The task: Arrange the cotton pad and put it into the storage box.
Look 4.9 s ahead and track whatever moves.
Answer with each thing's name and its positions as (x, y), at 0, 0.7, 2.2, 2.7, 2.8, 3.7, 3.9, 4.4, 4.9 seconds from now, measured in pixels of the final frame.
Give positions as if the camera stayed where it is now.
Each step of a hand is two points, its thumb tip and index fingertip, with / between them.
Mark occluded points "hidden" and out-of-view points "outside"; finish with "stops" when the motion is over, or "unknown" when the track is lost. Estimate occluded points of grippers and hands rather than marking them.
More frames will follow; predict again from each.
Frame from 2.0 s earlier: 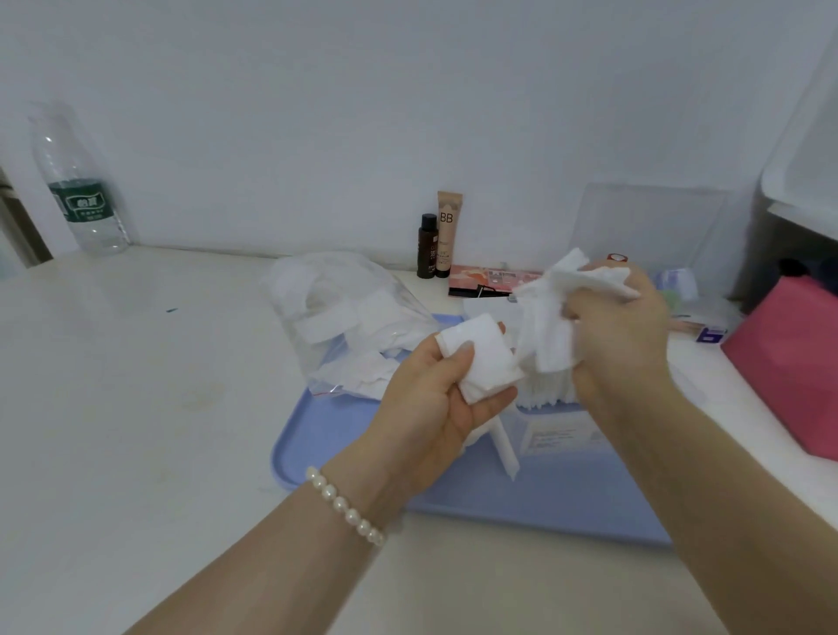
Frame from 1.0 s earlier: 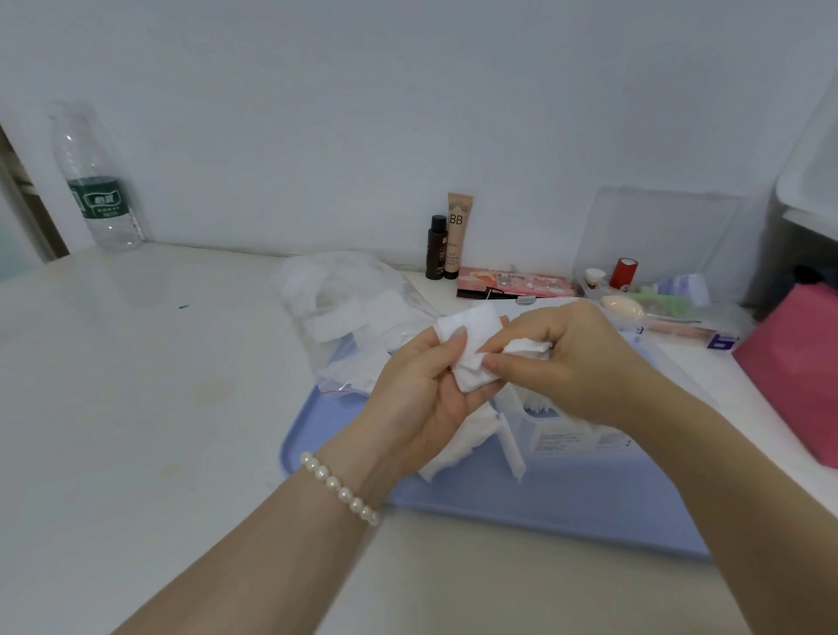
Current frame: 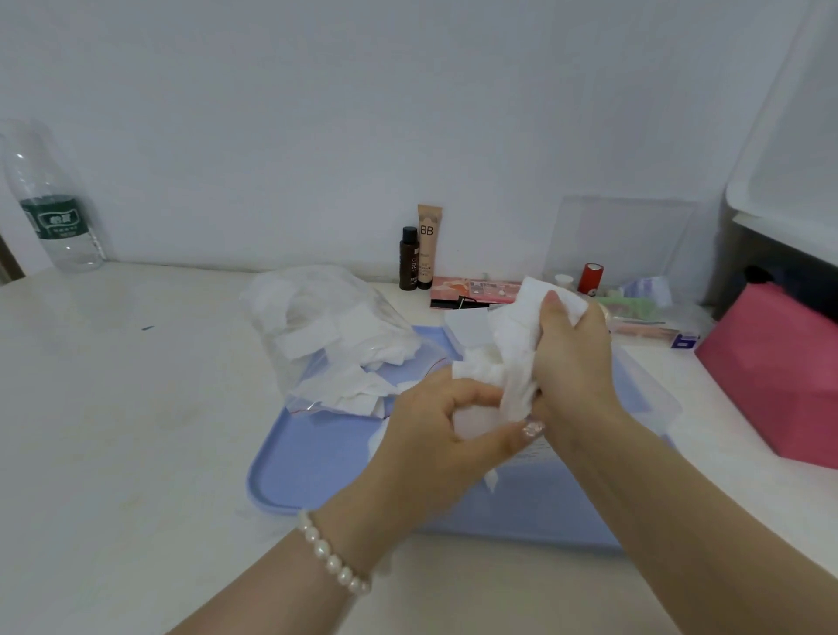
stack of white cotton pads: (477, 398) (434, 368) (448, 362) (442, 357) (442, 358) (448, 367) (461, 385) (463, 390) (469, 400)
bunch of loose white cotton pads: (526, 338) (553, 331) (513, 375) (520, 368) (520, 346) (526, 378) (523, 373) (533, 420) (536, 417)
left hand: (537, 424)/(533, 409) (455, 364)/(457, 365) (429, 377)/(454, 317) (435, 350)/(458, 333) (434, 348)/(456, 330) (454, 359)/(461, 336) (458, 368)/(447, 327) (462, 373)/(463, 336) (473, 380)/(472, 338)
right hand: (554, 291)/(550, 291) (573, 322)/(550, 307) (457, 336)/(469, 337) (474, 315)/(486, 328) (494, 298)/(502, 303) (489, 295)/(487, 314) (518, 325)/(510, 328) (458, 353)/(440, 329) (458, 358)/(440, 348)

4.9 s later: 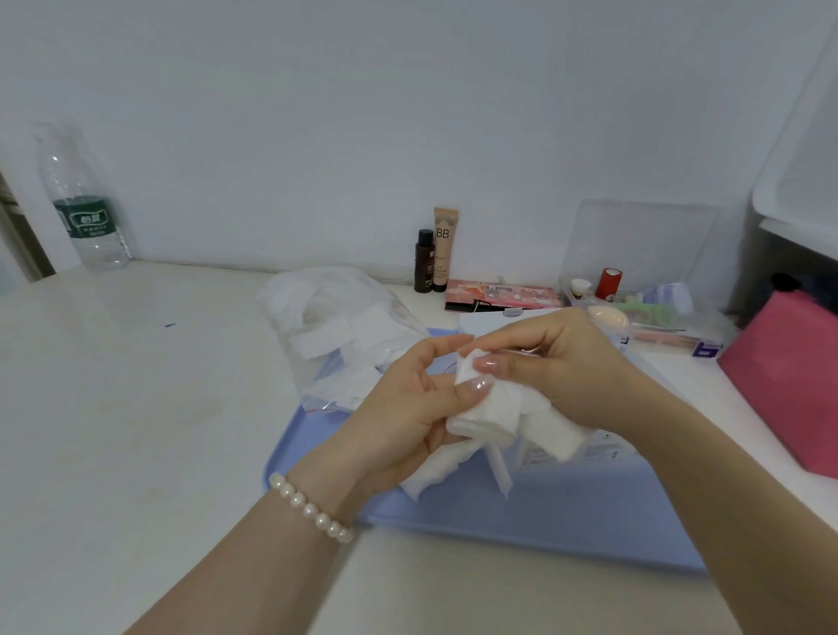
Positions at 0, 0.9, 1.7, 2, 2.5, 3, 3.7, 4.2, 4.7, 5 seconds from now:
stack of white cotton pads: (484, 403) (470, 396) (496, 418) (497, 420) (469, 395) (482, 397) (485, 397) (486, 404) (492, 401) (482, 392)
bunch of loose white cotton pads: (553, 423) (585, 380) (569, 431) (565, 431) (545, 367) (509, 376) (497, 374) (500, 380) (520, 379) (556, 304)
left hand: (489, 384)/(487, 341) (481, 392)/(474, 350) (481, 478)/(507, 374) (492, 447)/(513, 367) (490, 406)/(478, 361) (481, 378)/(494, 357) (478, 375)/(492, 354) (502, 367)/(508, 363) (502, 418)/(501, 366) (494, 408)/(488, 360)
right hand: (473, 361)/(457, 350) (537, 330)/(508, 332) (472, 375)/(460, 366) (470, 367)/(456, 361) (514, 285)/(507, 274) (507, 305)/(496, 296) (488, 313)/(483, 302) (478, 329)/(472, 322) (512, 365)/(498, 316) (569, 278)/(584, 252)

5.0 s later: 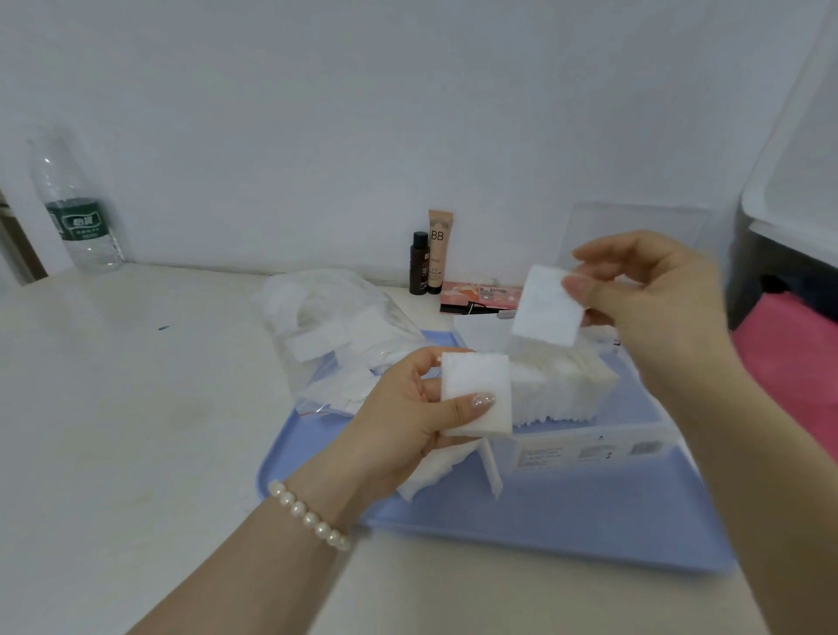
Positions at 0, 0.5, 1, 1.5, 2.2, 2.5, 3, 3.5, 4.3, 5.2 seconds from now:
stack of white cotton pads: (475, 394) (478, 391) (483, 391) (484, 405) (521, 366) (534, 371) (635, 294) (639, 363) (611, 379) hidden
bunch of loose white cotton pads: (549, 306) (480, 384) hidden hidden hidden hidden hidden hidden hidden hidden
clear plastic bag: (333, 334) (333, 334) (333, 334) (333, 334) (333, 334) (333, 334) (333, 334) (333, 334) (333, 334) (347, 321)
left hand: (488, 410)/(482, 362) (488, 422)/(487, 370) (469, 383)/(503, 359) (492, 448)/(493, 363) (531, 427)/(536, 353) (544, 434)/(543, 356) (581, 357)/(573, 301) (608, 397)/(612, 371) (588, 397)/(608, 375) (436, 365)/(420, 370)
right hand: (562, 281)/(576, 255) (474, 357)/(476, 333) (480, 352)/(480, 329) (482, 374)/(485, 336) (511, 331)/(509, 314) (520, 333)/(530, 316) (624, 297)/(655, 289) (634, 350)/(656, 325) (634, 352)/(625, 332) (530, 321)/(545, 341)

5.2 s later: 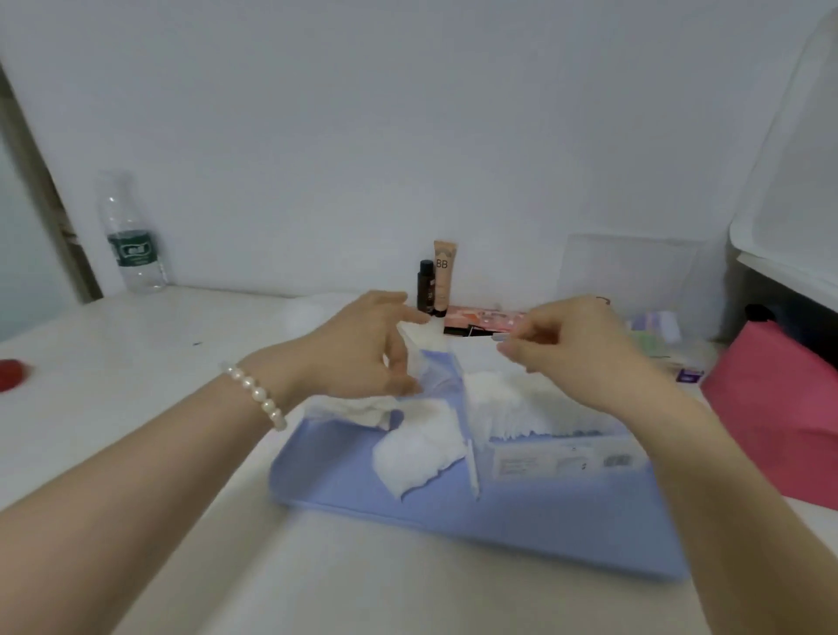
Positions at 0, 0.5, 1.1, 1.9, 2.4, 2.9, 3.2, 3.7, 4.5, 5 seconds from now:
handful of white cotton pads: (356, 411) (356, 411) (335, 424) (465, 341) (453, 360) (446, 371) (441, 377) (462, 406) stops
clear plastic bag: (354, 340) (343, 345) (334, 345) (333, 353) stops
left hand: (423, 379)/(409, 383) (311, 380)/(344, 351) (297, 397)/(338, 352) (456, 338)/(424, 318) (448, 355)/(461, 348) (452, 370)/(469, 346) (448, 364)/(463, 352) (461, 381)/(488, 375) (476, 385)/(494, 371) (473, 420)/(491, 386)
right hand: (502, 343)/(510, 359) (398, 426)/(398, 437) (343, 423)/(342, 411) (494, 277)/(431, 307) (460, 336)/(446, 338) (472, 326)/(472, 331) (517, 306)/(514, 304) (474, 353)/(455, 329) (460, 359)/(455, 345) (453, 391)/(463, 360)

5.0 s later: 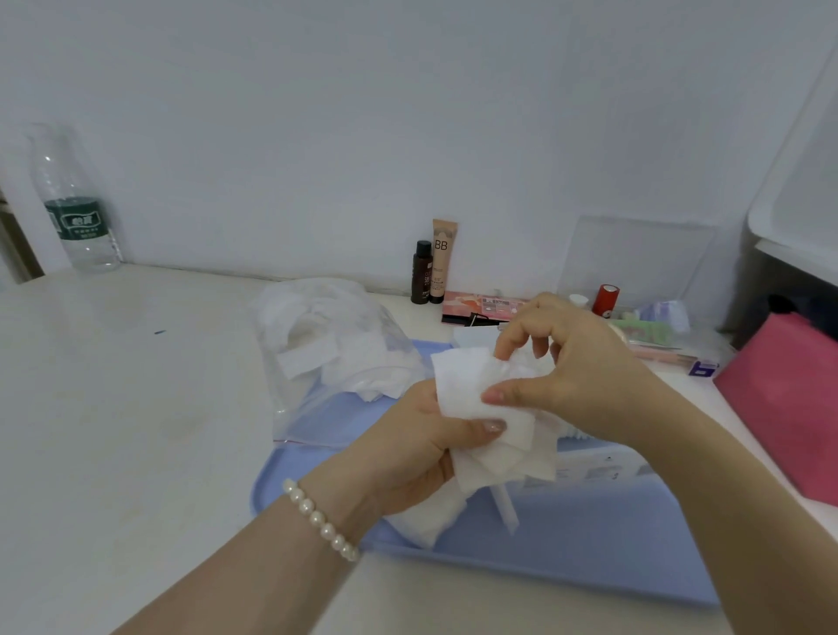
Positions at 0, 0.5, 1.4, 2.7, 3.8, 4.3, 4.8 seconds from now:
handful of white cotton pads: (492, 415) (485, 412) (514, 454) (474, 369) (439, 355) (444, 349) (450, 363)
left hand: (503, 431)/(522, 390) (506, 434)/(519, 385) (505, 493)/(556, 431) (458, 355)/(479, 327) (468, 365)/(472, 331) (469, 376)/(483, 327) (439, 345)/(483, 337)
right hand: (478, 395)/(493, 360) (470, 372)/(475, 369) (472, 380)/(481, 374) (533, 316)/(515, 307) (457, 370)/(477, 341) (452, 382)/(473, 369) (467, 386)/(478, 363)

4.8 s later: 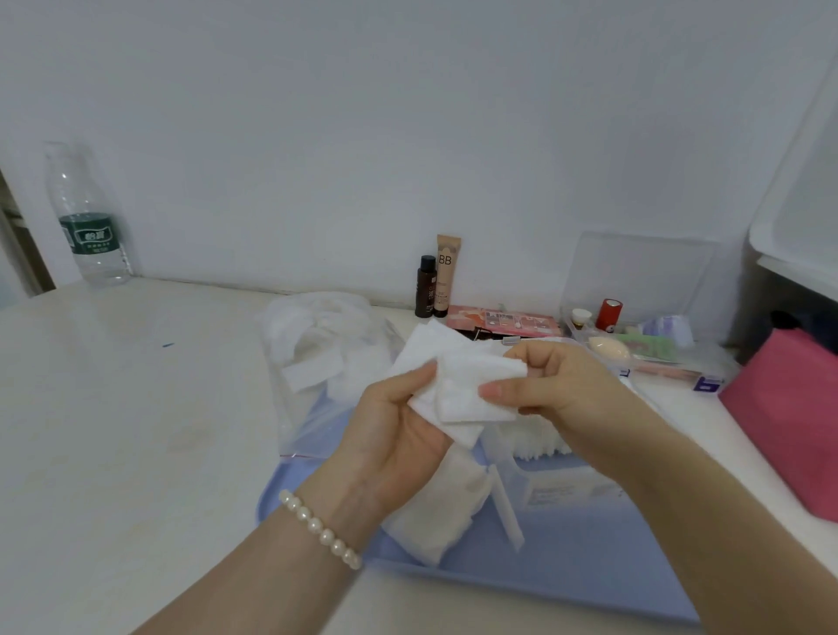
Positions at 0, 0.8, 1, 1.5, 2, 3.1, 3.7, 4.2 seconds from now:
handful of white cotton pads: (456, 380) (465, 391) (463, 391) (455, 378) (492, 411) (484, 417) (494, 399) (509, 415)
left hand: (444, 362)/(488, 354) (460, 378)/(480, 369) (447, 358)/(489, 359) (436, 357)/(483, 353) (505, 434)/(523, 383) (495, 428)/(522, 386) (493, 418)/(527, 366) (486, 444)/(529, 405)
right hand: (472, 402)/(483, 379) (497, 388)/(497, 379) (488, 387)/(503, 363) (478, 373)/(500, 361) (524, 362)/(502, 352) (478, 400)/(497, 359) (513, 350)/(514, 334) (549, 361)/(525, 354)

